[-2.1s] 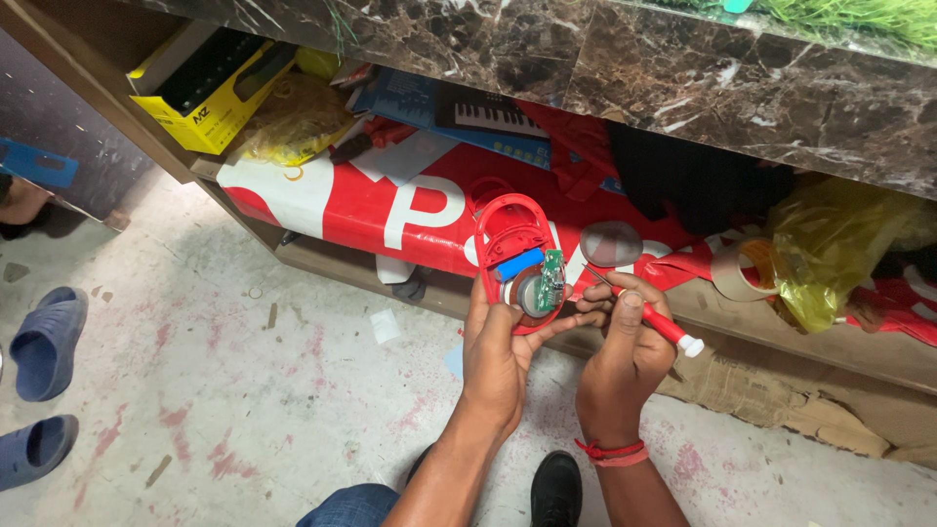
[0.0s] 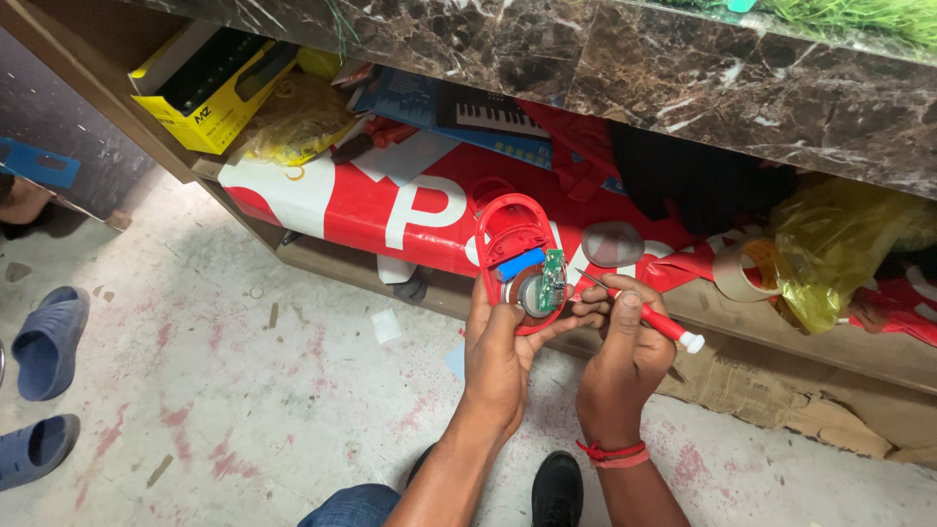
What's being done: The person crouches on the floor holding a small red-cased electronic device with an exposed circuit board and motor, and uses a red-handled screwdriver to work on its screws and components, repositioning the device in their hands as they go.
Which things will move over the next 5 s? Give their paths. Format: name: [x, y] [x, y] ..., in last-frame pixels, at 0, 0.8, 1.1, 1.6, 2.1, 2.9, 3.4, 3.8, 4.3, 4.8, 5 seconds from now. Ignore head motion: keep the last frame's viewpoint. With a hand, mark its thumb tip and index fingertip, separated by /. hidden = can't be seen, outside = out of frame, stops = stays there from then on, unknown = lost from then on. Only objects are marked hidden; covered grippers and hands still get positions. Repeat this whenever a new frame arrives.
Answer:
left hand: [518, 304]/[519, 251] [503, 283]/[519, 251] [509, 288]/[521, 252] [509, 300]/[518, 250] [513, 305]/[519, 250] [511, 299]/[518, 251] [507, 298]/[519, 250] [507, 291]/[521, 250] [509, 295]/[521, 251] stops

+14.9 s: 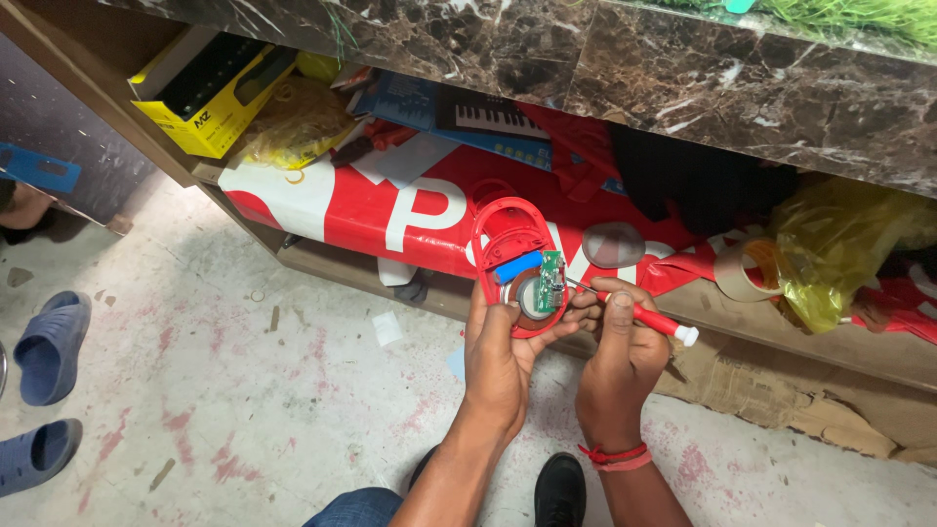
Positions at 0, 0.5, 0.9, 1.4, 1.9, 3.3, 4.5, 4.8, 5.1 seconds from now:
red-handled screwdriver with white cap: [644, 315] [643, 315] [643, 315] [646, 314] [637, 316] [614, 310] stops
right hand: [625, 296]/[596, 286] [625, 296]/[596, 286] [624, 296]/[596, 286] [625, 296]/[598, 286] [606, 294]/[614, 278] [563, 305]/[594, 273] stops

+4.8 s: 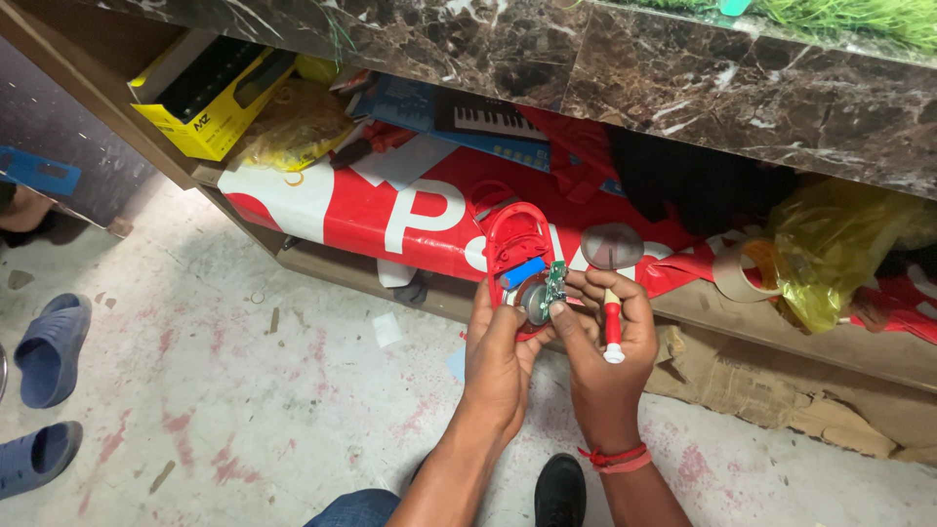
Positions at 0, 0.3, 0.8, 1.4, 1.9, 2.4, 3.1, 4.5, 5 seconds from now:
red-handled screwdriver with white cap: [612, 312] [612, 311] [610, 311] [611, 308] [605, 301] [604, 305] [660, 314] [618, 339] [618, 336]
left hand: [520, 298]/[524, 259] [519, 302]/[523, 259] [517, 308]/[523, 263] [507, 299]/[518, 263] [512, 291]/[522, 259] [510, 290]/[526, 266] [514, 301]/[526, 273] [540, 306]/[527, 267] [541, 307]/[529, 268]
right hand: [558, 307]/[589, 275] [558, 308]/[589, 274] [557, 308]/[586, 275] [562, 302]/[588, 271] [558, 295]/[583, 267] [557, 299]/[579, 272] [643, 290]/[609, 275] [578, 312]/[592, 317] [577, 309]/[591, 316]

